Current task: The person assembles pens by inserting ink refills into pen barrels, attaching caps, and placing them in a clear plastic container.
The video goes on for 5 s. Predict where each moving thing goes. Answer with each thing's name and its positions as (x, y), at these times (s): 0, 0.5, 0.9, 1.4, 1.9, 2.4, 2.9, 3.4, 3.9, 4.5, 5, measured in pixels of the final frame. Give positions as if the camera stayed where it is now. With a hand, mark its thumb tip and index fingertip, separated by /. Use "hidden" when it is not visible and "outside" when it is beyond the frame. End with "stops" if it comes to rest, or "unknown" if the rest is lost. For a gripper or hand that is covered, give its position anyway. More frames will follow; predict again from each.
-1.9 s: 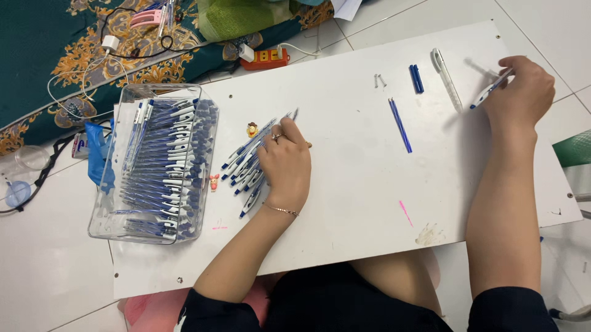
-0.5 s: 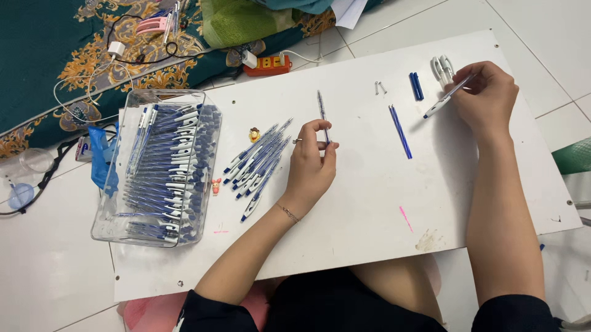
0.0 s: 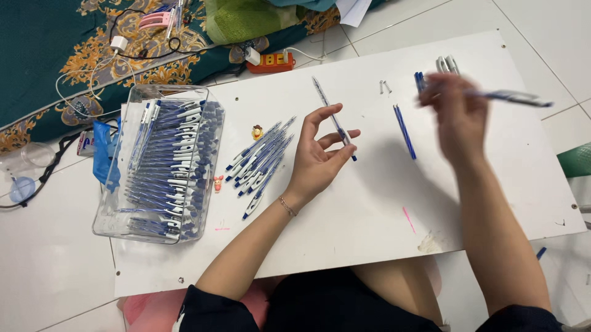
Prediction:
blue and white pen: (494, 96) (414, 122) (407, 121) (399, 116) (399, 115) (397, 113) (389, 116) (404, 111) (382, 152) (386, 149) (374, 166)
clear-barreled pen with white clip: (334, 119) (340, 121) (338, 123) (338, 124) (337, 126) (339, 125) (332, 123) (336, 121) (295, 109) (306, 108) (299, 100)
left hand: (353, 147)/(337, 111) (355, 154)/(340, 115) (356, 153)/(341, 115) (359, 152)/(337, 116) (357, 152)/(335, 117) (356, 154)/(339, 119) (356, 151)/(333, 116) (353, 149)/(335, 117) (323, 125)/(294, 103) (329, 131)/(303, 102) (322, 126)/(300, 94)
right hand: (447, 77)/(429, 76) (366, 128)/(362, 134) (362, 128)/(360, 135) (366, 119)/(360, 130) (362, 122)/(357, 131) (362, 121)/(359, 132) (363, 116)/(359, 125) (373, 111)/(367, 119) (342, 143)/(343, 128) (344, 145)/(335, 141) (334, 160)/(327, 156)

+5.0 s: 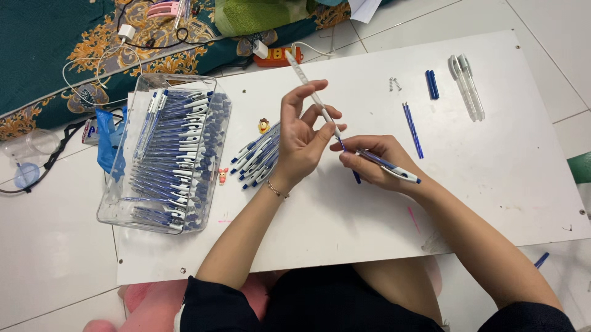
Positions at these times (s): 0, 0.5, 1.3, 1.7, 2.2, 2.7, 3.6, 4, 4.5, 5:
blue and white pen: (383, 164) (394, 162) (490, 109) (477, 112) (453, 130) (415, 135) (426, 130) (437, 139) (436, 118) (434, 110)
clear-barreled pen with white clip: (312, 94) (261, 87) (380, 60) (384, 70) (357, 105) (356, 107) (366, 104) (347, 102) (342, 95) (349, 95)
blue ink refill: (340, 141) (343, 132) (472, 51) (461, 59) (434, 104) (420, 116) (409, 137) stops
short dark blue pen plunger: (356, 174) (369, 172) (444, 114) (421, 115) (376, 109) (374, 111) (384, 119) (383, 144) (424, 90) (423, 99)
left hand: (333, 122)/(313, 89) (294, 101)/(280, 80) (398, 79)/(383, 84) (402, 77)/(390, 100) (369, 125)/(370, 136) (370, 123)/(369, 135) (384, 127)/(381, 128) (363, 121)/(369, 117) (352, 118)/(353, 99) (356, 120)/(363, 98)
right hand: (344, 157)/(336, 152) (351, 155)/(349, 159) (453, 76)/(449, 82) (438, 81)/(429, 89) (437, 124)/(438, 115) (424, 135)/(426, 120) (393, 106)/(393, 103) (405, 122)/(408, 112) (422, 102)/(430, 96) (434, 101)/(425, 95)

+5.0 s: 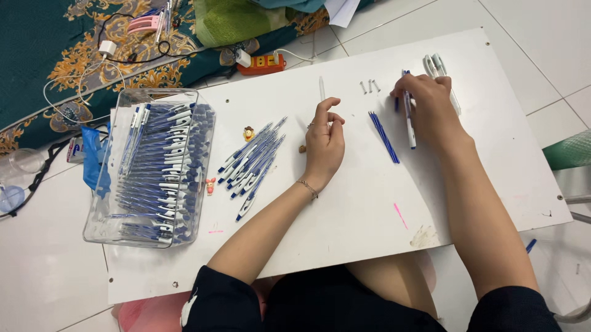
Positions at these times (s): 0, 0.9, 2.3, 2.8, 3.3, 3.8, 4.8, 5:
blue and white pen: (408, 111) (404, 101) (524, 85) (470, 87) (416, 129) (378, 157) (402, 142) (356, 160)
clear-barreled pen with white clip: (323, 101) (340, 107) (537, 66) (456, 80) (450, 86) stops
clear-barreled pen with white clip: hidden hidden (249, 139) (252, 106) (311, 116) (312, 120) (310, 124) (297, 119)
short dark blue pen plunger: (397, 101) (413, 86) stops
left hand: (333, 125)/(338, 103) (344, 120)/(344, 113) (252, 146)/(244, 141) (255, 117)/(252, 114) (316, 136)/(315, 105) (317, 141)/(323, 110) (315, 137)/(320, 118) (304, 129)/(301, 114)
right hand: (408, 102)/(399, 97) (406, 86)/(410, 79) (544, 65)/(550, 59) (461, 73)/(479, 65) (376, 110)/(367, 101) (339, 152)/(339, 147) (373, 117)/(349, 126) (326, 147)/(325, 137)

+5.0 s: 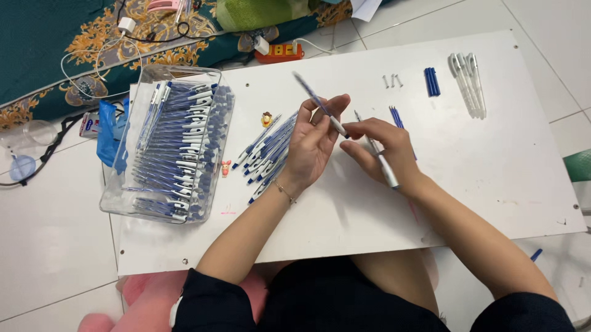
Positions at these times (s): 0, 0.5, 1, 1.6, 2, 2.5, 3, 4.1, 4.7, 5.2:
blue and white pen: (377, 151) (374, 154) (374, 155) (376, 160) (384, 153) (463, 119) (458, 115) (417, 141) (409, 141) (448, 126)
clear-barreled pen with white clip: (321, 105) (310, 101) (309, 104) (283, 85) (312, 93) (381, 69) (387, 82) (351, 119) (356, 123) (358, 118)
blue ink refill: hidden hidden hidden (331, 132) (342, 128) (442, 64) (463, 53) (413, 123) (410, 134) (410, 134)
short dark blue pen plunger: hidden hidden (346, 136) hidden hidden hidden (418, 110) (363, 120) (368, 123) (401, 108)
left hand: (327, 116)/(325, 101) (318, 111)/(315, 92) (326, 114)/(316, 100) (299, 95)/(291, 81) (327, 112)/(322, 103) (378, 84)/(375, 84) (394, 92)/(391, 98) (360, 132)/(359, 139) (364, 135)/(362, 142) (368, 136)/(364, 125)
right hand: (347, 136)/(347, 126) (345, 137)/(345, 146) (343, 141)/(352, 142) (349, 150)/(344, 149) (363, 145)/(359, 144) (440, 95)/(437, 94) (421, 96)/(415, 97) (405, 139)/(420, 130) (399, 134)/(410, 123) (412, 103)/(415, 95)

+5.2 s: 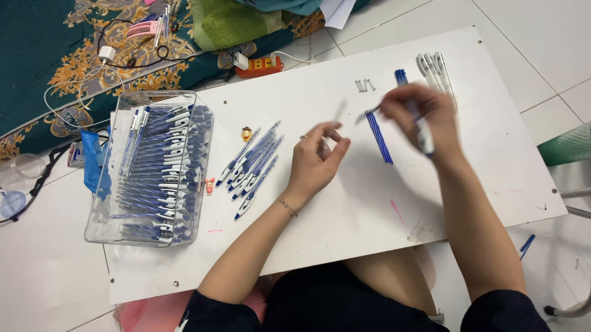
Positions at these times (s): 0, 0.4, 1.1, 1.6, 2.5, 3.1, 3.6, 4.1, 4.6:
blue and white pen: (420, 124) (456, 79) (426, 84) (410, 106) (469, 98) (458, 101) (484, 80) (384, 130) (388, 133)
clear-barreled pen with white clip: (333, 124) (320, 121) (325, 120) (336, 121) (446, 82) (443, 77) (427, 87) stops
clear-barreled pen with white clip: (256, 188) (256, 188) (256, 188) (256, 188) (259, 191) (261, 193) (322, 157) (304, 132) (307, 133)
short dark blue pen plunger: (371, 112) (431, 70) (409, 82) stops
left hand: (345, 141)/(340, 131) (330, 133)/(326, 127) (322, 141)/(324, 133) (338, 141)/(337, 130) (269, 159)/(270, 148) (276, 152)/(278, 150) (319, 137)/(319, 115) (290, 117)/(279, 104) (300, 119)/(283, 111)
right hand: (383, 106)/(385, 98) (446, 67)/(445, 58) (424, 77)/(417, 69) (378, 92)/(376, 84) (468, 95)/(461, 89) (438, 103)/(451, 89) (463, 59)/(446, 54) (340, 140)/(338, 138) (339, 140)/(342, 139)

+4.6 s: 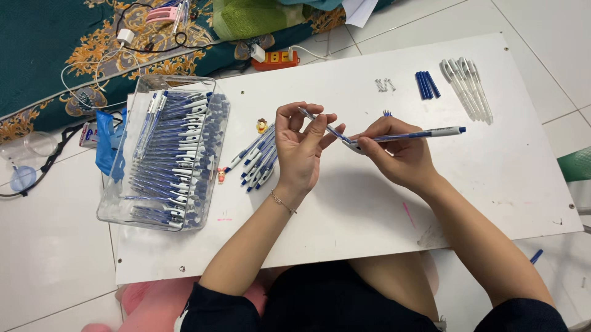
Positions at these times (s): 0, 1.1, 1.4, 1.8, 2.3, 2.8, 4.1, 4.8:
blue and white pen: (409, 136) (384, 150) (387, 152) (375, 156) (376, 159) (410, 137) (451, 118) (413, 138)
clear-barreled pen with white clip: (330, 129) (313, 120) (307, 119) (312, 121) (299, 116) (281, 113) (343, 98) (332, 141)
blue ink refill: hidden hidden hidden hidden (337, 137) (364, 111) (415, 62) (392, 80)
short dark blue pen plunger: hidden hidden (350, 139) (356, 140) hidden hidden hidden (373, 138)
left hand: (322, 116)/(304, 106) (298, 107)/(282, 102) (288, 103)/(273, 97) (296, 104)/(277, 101) (286, 95)/(267, 95) (263, 89)/(255, 89) (364, 94)/(371, 98) (377, 152)/(371, 147)
right hand: (359, 139)/(362, 139) (355, 140)/(355, 123) (357, 143)/(355, 131) (354, 145)/(353, 131) (353, 147)/(347, 142) (392, 125)/(387, 127) (432, 93)/(430, 94) (379, 113)/(378, 114)

